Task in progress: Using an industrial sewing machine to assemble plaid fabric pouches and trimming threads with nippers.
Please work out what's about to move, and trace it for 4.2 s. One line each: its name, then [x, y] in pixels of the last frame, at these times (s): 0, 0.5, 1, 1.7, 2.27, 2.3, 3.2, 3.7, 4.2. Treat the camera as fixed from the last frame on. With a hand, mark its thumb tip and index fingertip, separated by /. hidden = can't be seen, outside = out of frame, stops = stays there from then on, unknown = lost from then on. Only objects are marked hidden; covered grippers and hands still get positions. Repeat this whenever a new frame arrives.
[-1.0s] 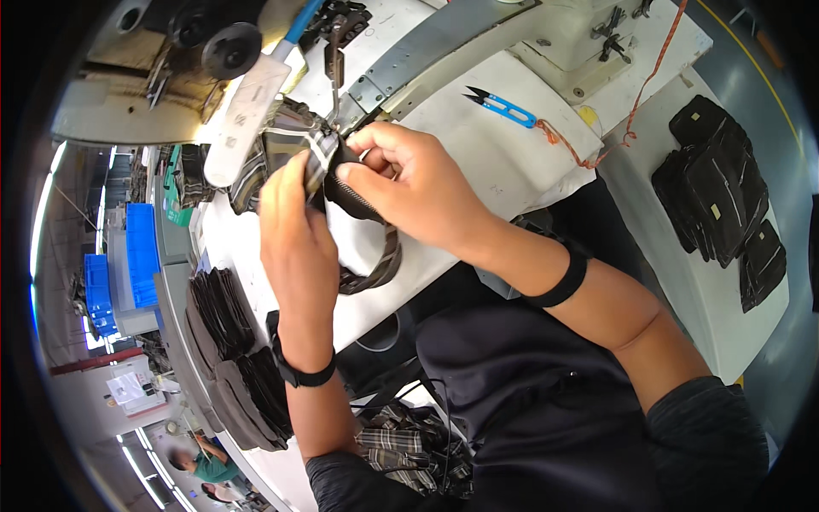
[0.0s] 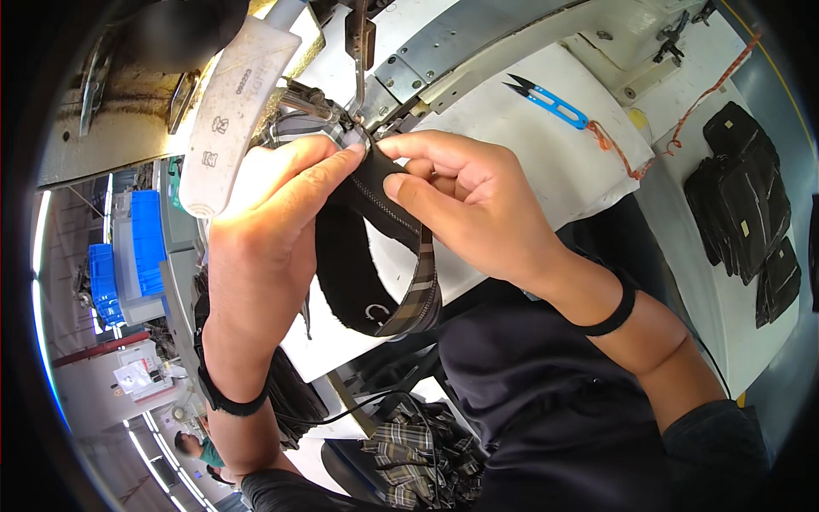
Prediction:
plaid fabric pouch with zipper: [371, 218] [373, 225] [385, 231] [358, 226] [366, 239] [367, 239] [374, 211] [360, 212] [349, 180]
left hand: [314, 189]/[350, 151] [323, 173]/[343, 139] [335, 172]/[344, 142] [275, 202]/[326, 158] [333, 210]/[352, 152] [336, 210]/[351, 152] [412, 260]/[409, 219] [429, 257]/[425, 221] [391, 205]/[390, 172]
right hand: [393, 188]/[381, 159] [380, 171]/[374, 152] [379, 168]/[376, 159] [361, 156]/[414, 180] [372, 168]/[410, 200] [374, 169]/[410, 201] [444, 235]/[421, 204] [444, 240]/[419, 205] [418, 193]/[395, 181]

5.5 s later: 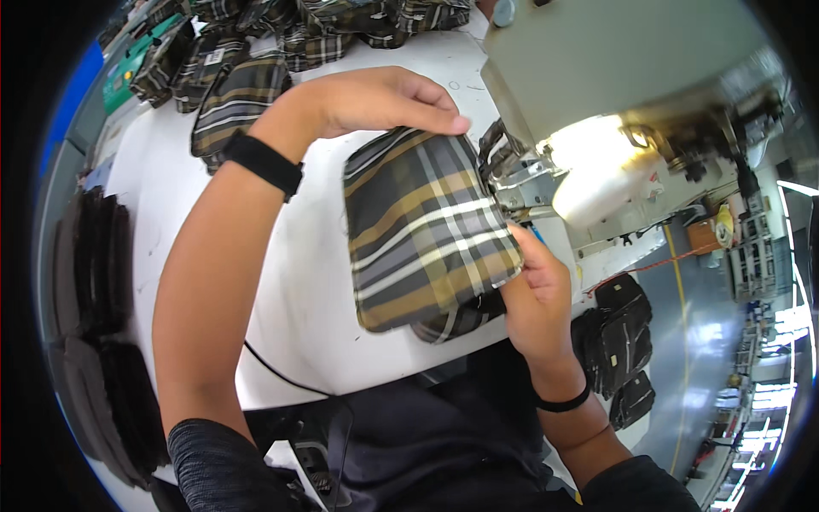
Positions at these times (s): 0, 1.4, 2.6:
plaid fabric pouch with zipper: [429, 233] [409, 214] [456, 274]
left hand: [465, 127]/[452, 131] [408, 65]/[418, 81] [432, 266]/[475, 249]
right hand: [495, 255]/[476, 225] [497, 272]/[487, 248] [477, 294]/[454, 261]

